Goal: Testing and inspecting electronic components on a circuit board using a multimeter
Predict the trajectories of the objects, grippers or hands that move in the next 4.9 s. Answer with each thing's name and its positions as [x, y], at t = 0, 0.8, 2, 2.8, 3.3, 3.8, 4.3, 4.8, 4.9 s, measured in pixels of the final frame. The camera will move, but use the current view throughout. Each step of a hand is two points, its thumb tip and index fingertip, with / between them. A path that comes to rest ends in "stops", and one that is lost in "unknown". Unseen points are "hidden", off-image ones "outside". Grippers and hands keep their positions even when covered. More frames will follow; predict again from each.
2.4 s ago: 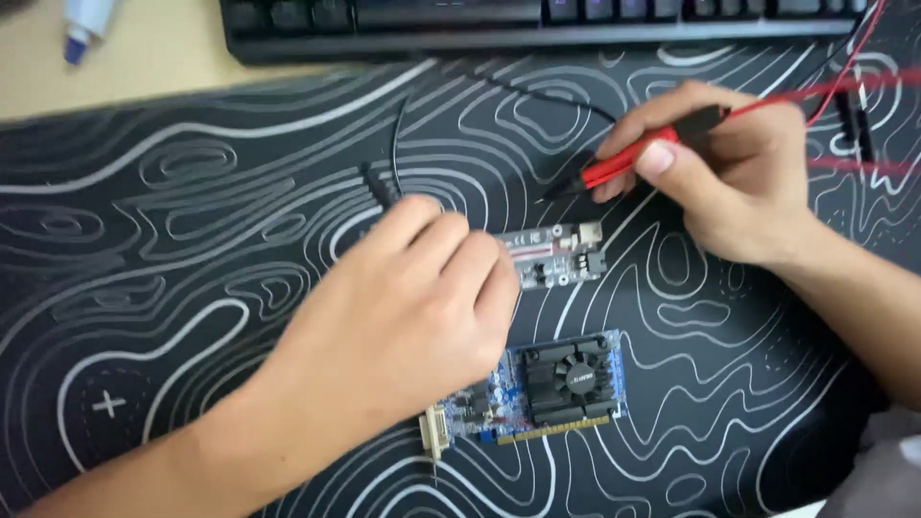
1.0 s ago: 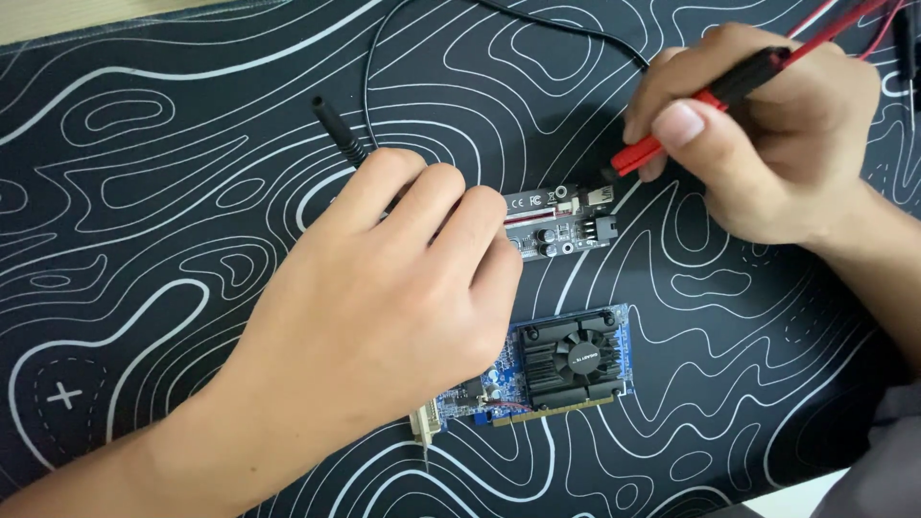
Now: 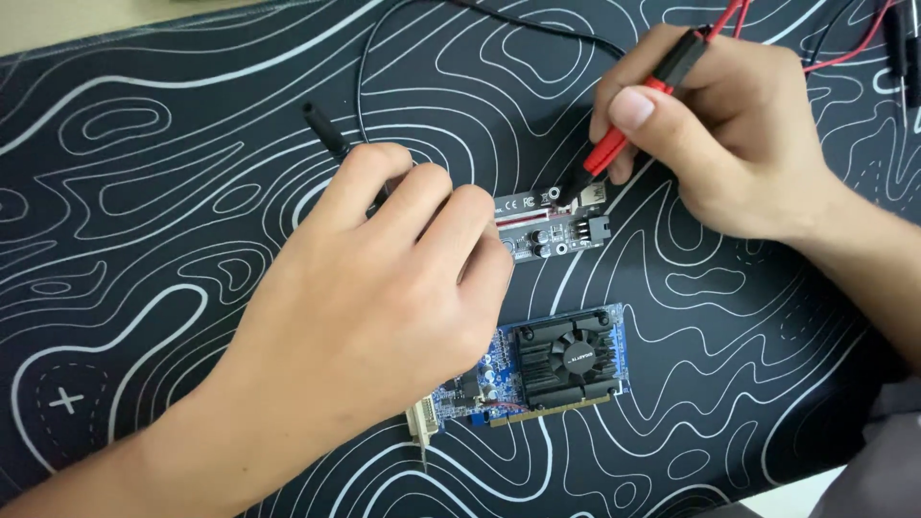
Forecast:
red multimeter probe: [630, 122] [616, 208] [631, 221] [623, 219] [621, 210] [619, 217] [624, 214] [625, 222] [624, 223]
black multimeter probe: [335, 142] [361, 172] [342, 156] [340, 223] [310, 251] [354, 265] [352, 278] [369, 324] [374, 326]
left hand: [446, 209]/[450, 262] [429, 197]/[446, 253] [398, 172]/[366, 196] [389, 240]/[389, 216] [374, 249]/[369, 226] [410, 254]/[402, 243] [405, 252]/[393, 247] [412, 254]/[410, 259] [415, 256]/[413, 259]
right hand: [620, 91]/[606, 128] [597, 225]/[573, 200] [584, 230]/[575, 210] [578, 231]/[571, 214] [581, 225]/[576, 205] [580, 230]/[573, 207] [583, 225]/[577, 207] [575, 229]/[571, 210] [575, 229]/[571, 211]

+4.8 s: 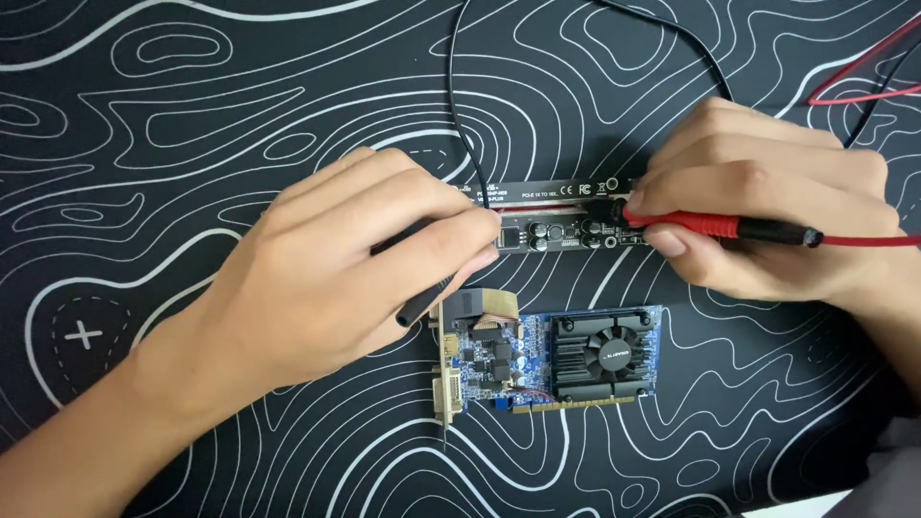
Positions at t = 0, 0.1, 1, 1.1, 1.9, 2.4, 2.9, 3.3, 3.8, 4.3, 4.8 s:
red multimeter probe: [702, 223] [700, 224] [710, 180] [702, 181] [688, 166] [714, 149] [702, 180] [640, 180] [632, 183] [625, 183] [699, 146]
black multimeter probe: [429, 295] [434, 297] [354, 206] [358, 199] [374, 200] [369, 213] [353, 254] [362, 245] [363, 235] [374, 227] [376, 192]
left hand: [482, 229]/[481, 232] [484, 231]/[483, 234] [423, 189]/[424, 193] [425, 187]/[425, 186] [437, 192]/[433, 186] [429, 198]/[432, 192] [404, 216]/[406, 213] [414, 214]/[412, 207] [430, 208]/[427, 197] [430, 201]/[429, 197] [432, 200]/[433, 186]
right hand: [646, 225]/[643, 204] [646, 224]/[642, 206] [670, 193]/[661, 171] [666, 195]/[656, 171] [683, 169]/[647, 147] [705, 143]/[665, 139] [721, 188]/[663, 181] [647, 195]/[595, 170] [642, 201]/[589, 171] [638, 203]/[588, 162] [722, 134]/[691, 119]

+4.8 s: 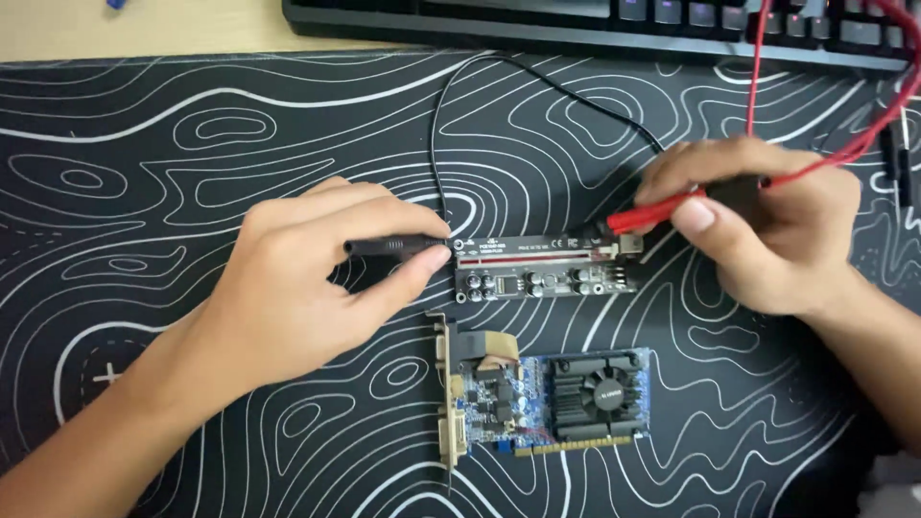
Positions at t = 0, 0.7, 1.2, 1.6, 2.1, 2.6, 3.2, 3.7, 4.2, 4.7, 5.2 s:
red multimeter probe: [669, 209] [717, 191] [714, 200] [723, 202] [736, 203] stops
black multimeter probe: [397, 246] [390, 236] [390, 236] [391, 236] [350, 222] [409, 283] [426, 282] [422, 283] [441, 285] [414, 301] [418, 299]
left hand: [445, 253]/[445, 241] [439, 248]/[440, 235] [441, 247]/[442, 234] [442, 246]/[443, 233] [429, 231]/[430, 238] [458, 290]/[458, 290] [463, 298]/[464, 290] [464, 303]/[463, 294] [472, 312]/[467, 294] [465, 314]/[460, 307] [474, 319]/[463, 304]
right hand: [686, 199]/[661, 187] [712, 166]/[708, 174] [708, 174]/[706, 184] [719, 177]/[721, 185] [720, 182]/[712, 197] [721, 182]/[712, 195] [717, 190]/[702, 202] stops

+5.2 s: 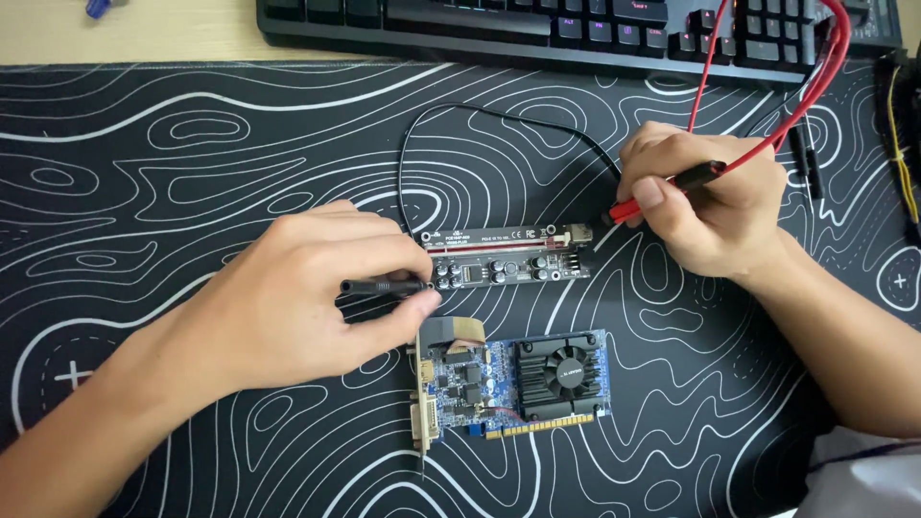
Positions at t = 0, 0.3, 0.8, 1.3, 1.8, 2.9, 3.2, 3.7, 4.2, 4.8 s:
red multimeter probe: [656, 196] [654, 197] [651, 199] [650, 200] [651, 199] [643, 244] [635, 244] [638, 238] [640, 237] [644, 244]
black multimeter probe: [384, 288] [375, 279] [354, 263] [365, 282] [353, 262] [375, 282] [371, 269] stops
left hand: [437, 303]/[427, 292] [435, 294]/[427, 272] [415, 250]/[411, 266] [432, 282]/[417, 282] [418, 263]/[410, 261] [438, 267]/[411, 264] stops
right hand: [643, 179]/[633, 195] [638, 179]/[630, 197] [636, 178]/[632, 198] [638, 179]/[632, 199] [637, 179]/[632, 196] [625, 232]/[620, 241] [616, 233]/[611, 240] [624, 225]/[623, 237] [626, 220]/[625, 234] [630, 230]/[620, 241]

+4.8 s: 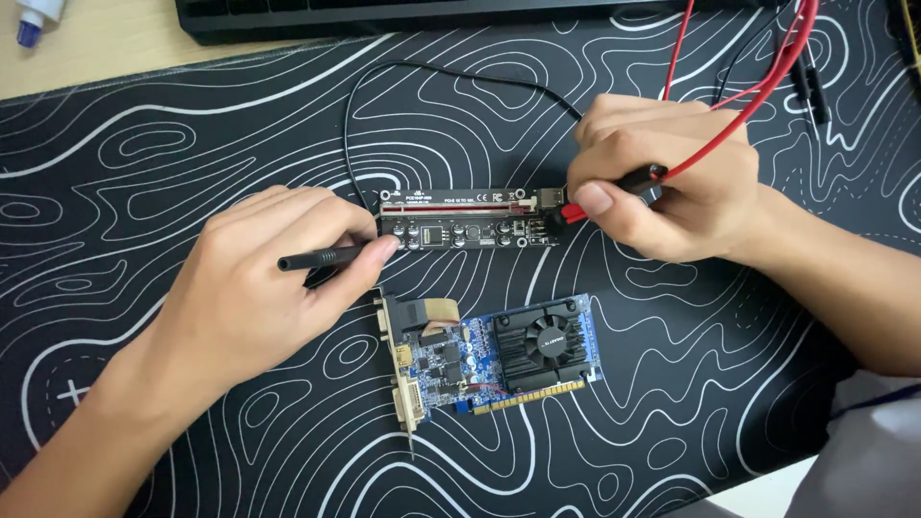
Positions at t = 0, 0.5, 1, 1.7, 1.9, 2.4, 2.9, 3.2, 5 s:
left hand: [393, 243]/[363, 251] [392, 242]/[363, 252] [392, 241]/[364, 252] [397, 246]/[395, 228] [397, 247]/[394, 231] [400, 251]/[399, 221] stops

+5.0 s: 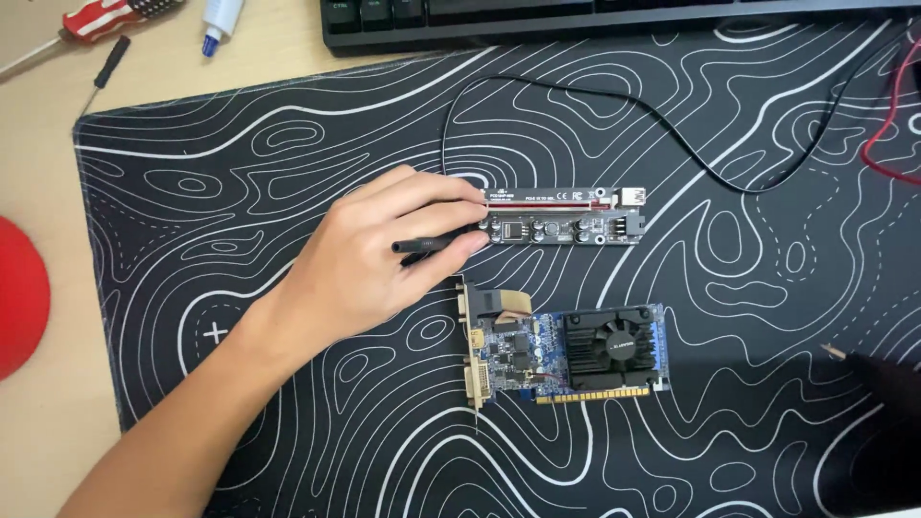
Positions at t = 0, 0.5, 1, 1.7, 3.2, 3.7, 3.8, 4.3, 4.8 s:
red multimeter probe: hidden hidden [920, 263] [714, 179] [710, 177] [706, 190] [709, 189] [723, 187] [719, 177]

